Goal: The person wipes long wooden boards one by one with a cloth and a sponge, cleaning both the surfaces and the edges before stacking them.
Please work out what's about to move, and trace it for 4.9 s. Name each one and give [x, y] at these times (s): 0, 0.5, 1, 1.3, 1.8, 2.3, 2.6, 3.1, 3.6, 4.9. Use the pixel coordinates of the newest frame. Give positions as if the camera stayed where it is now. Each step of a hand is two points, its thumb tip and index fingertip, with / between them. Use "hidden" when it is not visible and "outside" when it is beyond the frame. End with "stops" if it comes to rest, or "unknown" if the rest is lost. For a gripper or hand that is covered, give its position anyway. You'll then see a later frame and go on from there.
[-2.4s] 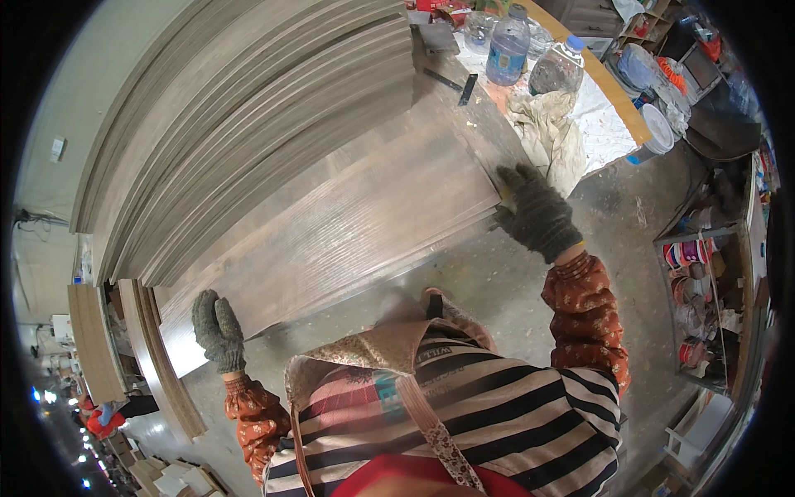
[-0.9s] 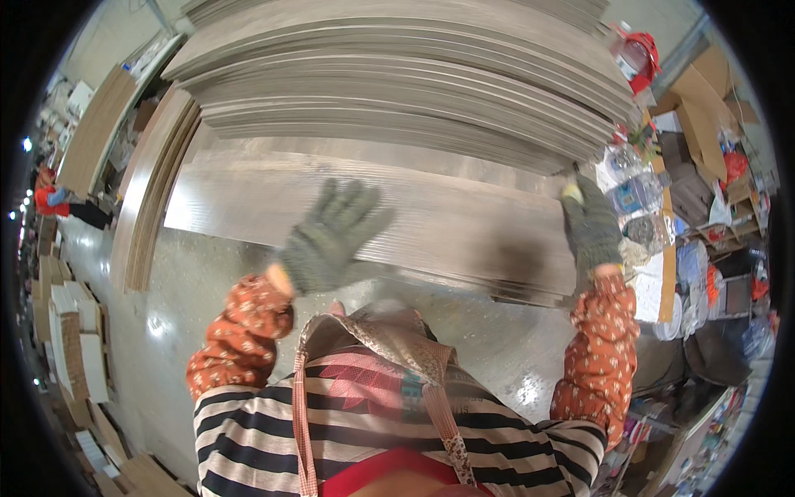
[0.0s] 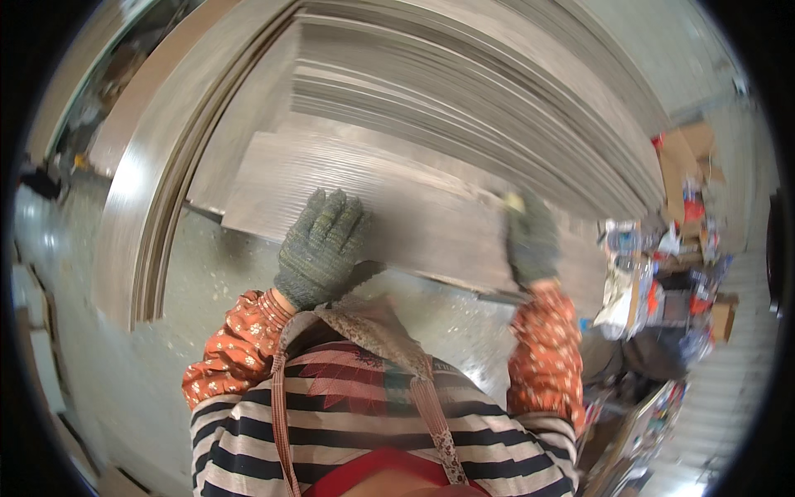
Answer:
yellow sponge: [514, 201] [318, 124] [257, 136] [237, 214] [413, 260] [502, 292] [540, 305] [472, 267] [504, 271] [614, 292]
left hand: [372, 263]/[367, 215] [364, 243]/[358, 221] [357, 244]/[363, 224] [371, 255]/[378, 231] [223, 210]/[218, 191] [251, 163]/[262, 146] [234, 152]/[234, 137] [209, 153]/[208, 137] [212, 143]/[212, 141] [200, 146]/[191, 145]
right hand: [513, 209]/[520, 194] [300, 134]/[308, 105] [225, 161]/[221, 144] [217, 225]/[201, 214] [390, 281]/[377, 255] [277, 249]/[259, 222] [530, 311]/[542, 295] [499, 284]/[505, 265] [531, 291]/[540, 279] [617, 298]/[623, 295]

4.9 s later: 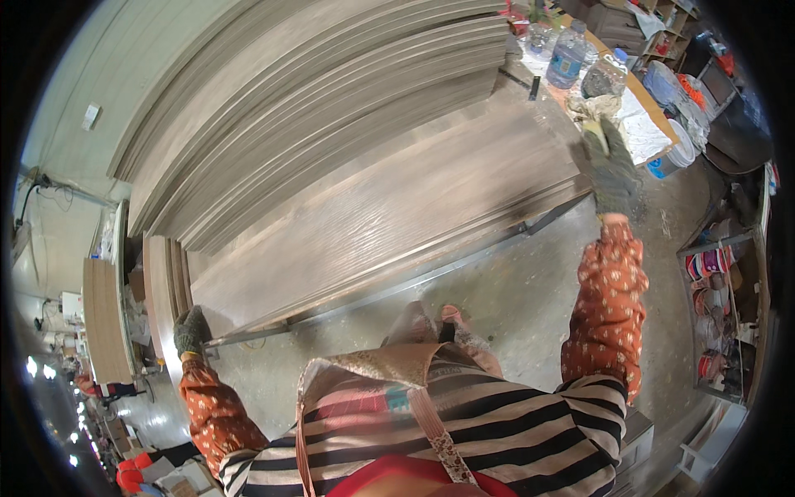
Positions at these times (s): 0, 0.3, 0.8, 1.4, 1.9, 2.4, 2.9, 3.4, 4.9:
long grey-brown wooden board: [379, 209] [379, 209] [379, 209] [379, 209] [351, 215] [390, 247] [398, 228] [395, 226] [337, 243]
yellow sponge: [591, 129] [541, 107] [541, 107] hidden hidden hidden hidden hidden hidden
off-white cloth: [594, 109] [589, 110] [624, 130] [597, 142] [534, 123] hidden hidden hidden [443, 186]
left hand: [196, 309]/[196, 310] [280, 263]/[274, 235] [368, 210]/[359, 174] [384, 197]/[366, 164] [207, 300]/[216, 320] [238, 350]/[238, 327] [246, 352]/[230, 328] [241, 344]/[235, 326] [249, 409]/[240, 402]
right hand: [586, 134]/[597, 122] [583, 108]/[602, 93] [629, 152]/[634, 145] [608, 103]/[616, 93] [418, 256]/[404, 212] [420, 256]/[389, 213] [421, 238]/[428, 193] [400, 243]/[415, 198] [463, 90]/[466, 75]

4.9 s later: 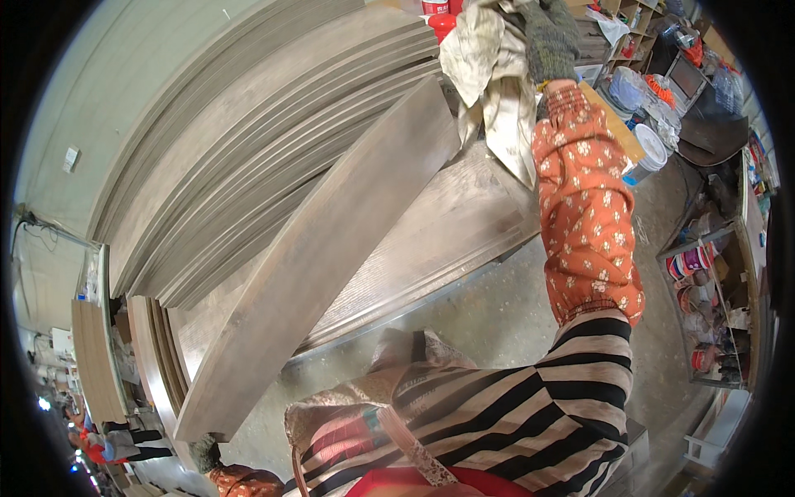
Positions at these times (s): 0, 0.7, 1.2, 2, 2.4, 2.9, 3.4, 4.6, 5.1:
long grey-brown wooden board: [320, 242] [321, 257] [330, 270] [295, 309] [245, 359] [228, 381] [245, 368] [339, 281] [280, 335]
yellow sponge: hidden hidden [516, 186] [331, 188] [165, 451] [199, 447] [394, 361] [567, 152] [567, 152]
off-white cloth: [494, 81] [475, 130] [475, 139] [475, 139] [475, 139] hidden hidden [505, 97] [258, 325]
left hand: [205, 432]/[195, 422] [206, 441]/[197, 431] [209, 444]/[196, 437] [213, 437]/[202, 426] [212, 431]/[198, 411] [220, 431]/[202, 409] [216, 439]/[202, 425] [220, 472]/[224, 478] [221, 444]/[203, 434]
right hand: outside [498, 156]/[506, 148] [494, 165]/[510, 155] [294, 249]/[277, 205] [181, 458]/[160, 452] [190, 464]/[170, 456] [345, 422]/[334, 379] [538, 80]/[535, 65] [289, 257]/[273, 212]

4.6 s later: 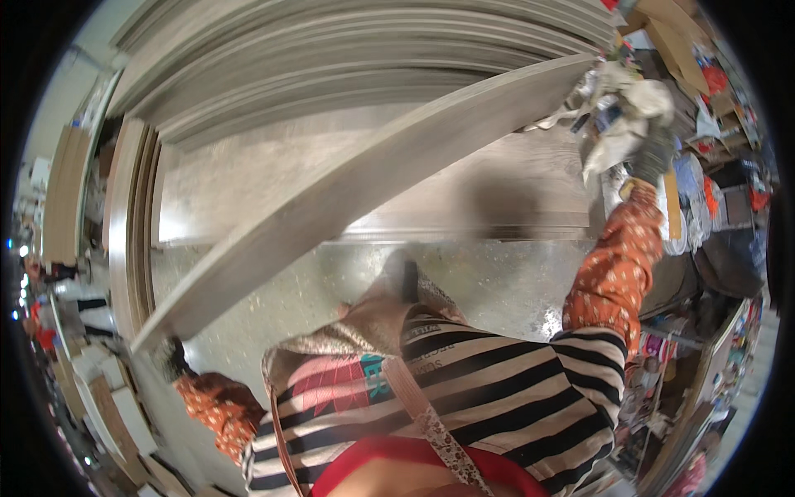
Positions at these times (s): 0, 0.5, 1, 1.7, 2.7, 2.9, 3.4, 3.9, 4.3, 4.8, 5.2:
long grey-brown wooden board: [360, 184] [291, 222] [224, 287] [210, 254] [132, 263] [101, 263] [102, 252] [118, 221] [123, 201] [101, 223] [101, 223]
off-white cloth: [615, 114] [325, 211] [156, 348] [78, 418] [148, 342] [153, 329] [162, 307] [169, 315] [159, 298] [291, 212] [269, 206]
left hand: [169, 343]/[171, 351] [186, 319]/[169, 302] [194, 325]/[165, 313] [188, 312]/[184, 292] [168, 394]/[163, 387] [155, 411]/[153, 404] [139, 368]/[141, 356] [136, 327]/[144, 318] [132, 322]/[129, 314] [141, 286]/[134, 279] [151, 220]/[147, 214]
right hand: [644, 118]/[649, 105] [387, 149]/[387, 92] [175, 360]/[151, 345] unknown

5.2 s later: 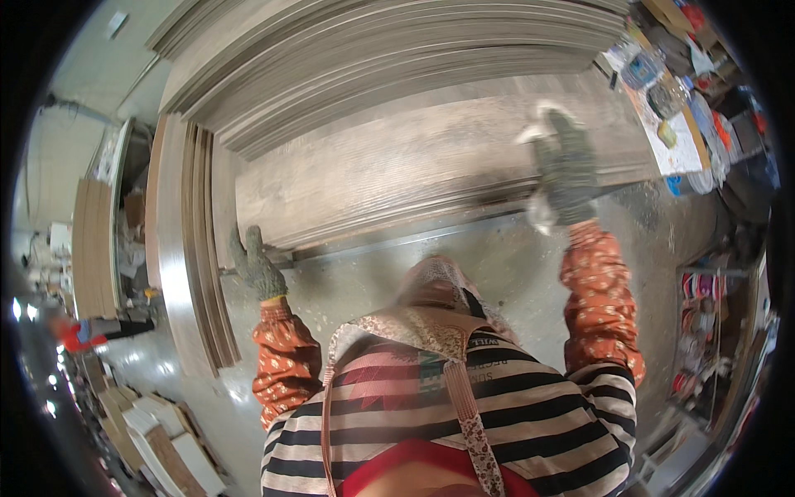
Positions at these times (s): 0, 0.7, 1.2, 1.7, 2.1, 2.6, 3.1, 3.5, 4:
yellow sponge: [667, 134] [667, 134] [667, 134] [670, 126] [607, 157] [529, 167] [420, 189] [333, 212] [458, 193]
off-white cloth: [542, 168] [391, 163] [499, 145] [284, 246] [243, 269] [239, 252] [252, 240] [236, 243] [195, 250]
left hand: [255, 229]/[241, 225] [244, 234]/[223, 236] [499, 153]/[469, 121] [264, 225]/[249, 209] [234, 220]/[221, 217] [240, 224]/[242, 213] [252, 208]/[256, 196] [236, 218]/[245, 211] [271, 183]/[258, 170]
right hand: [534, 139]/[540, 122] [392, 200]/[373, 162] [635, 122]/[636, 103] [665, 136]/[675, 117] [603, 174]/[618, 141] [289, 250]/[266, 233] [286, 245]/[272, 235] [352, 226]/[333, 209] [487, 203]/[486, 171]

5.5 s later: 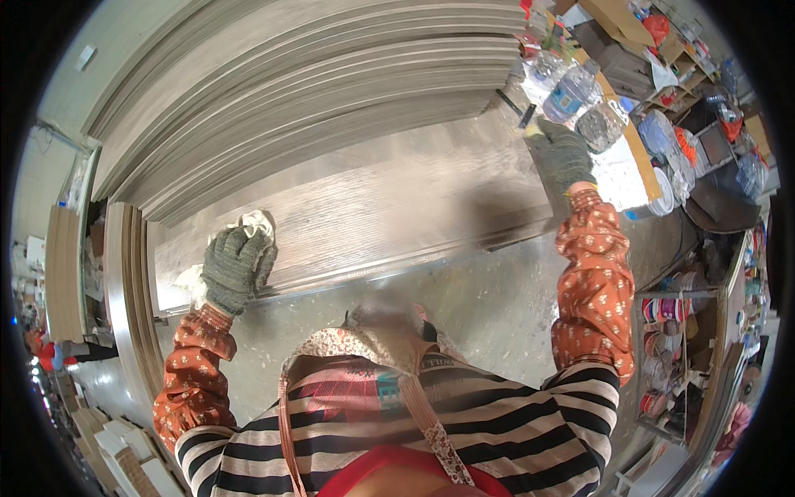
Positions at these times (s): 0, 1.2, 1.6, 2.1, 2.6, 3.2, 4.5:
yellow sponge: [532, 129] [217, 201] [226, 255] [207, 271] [194, 254] [216, 265] [604, 201]
off-white cloth: [242, 239] [271, 316] [298, 312] [269, 319] [290, 311] [273, 342] [353, 184]
left hand: [265, 254]/[259, 236] [308, 270]/[296, 244] [327, 265]/[318, 236] [295, 274]/[280, 243] [320, 265]/[314, 237] [315, 305]/[307, 293] [363, 195]/[351, 175]
right hand: [529, 136]/[534, 124] [221, 209]/[229, 200] [227, 245]/[216, 242] [207, 258]/[198, 257] [205, 258]/[199, 258] [235, 274]/[226, 265] [598, 204]/[609, 194]

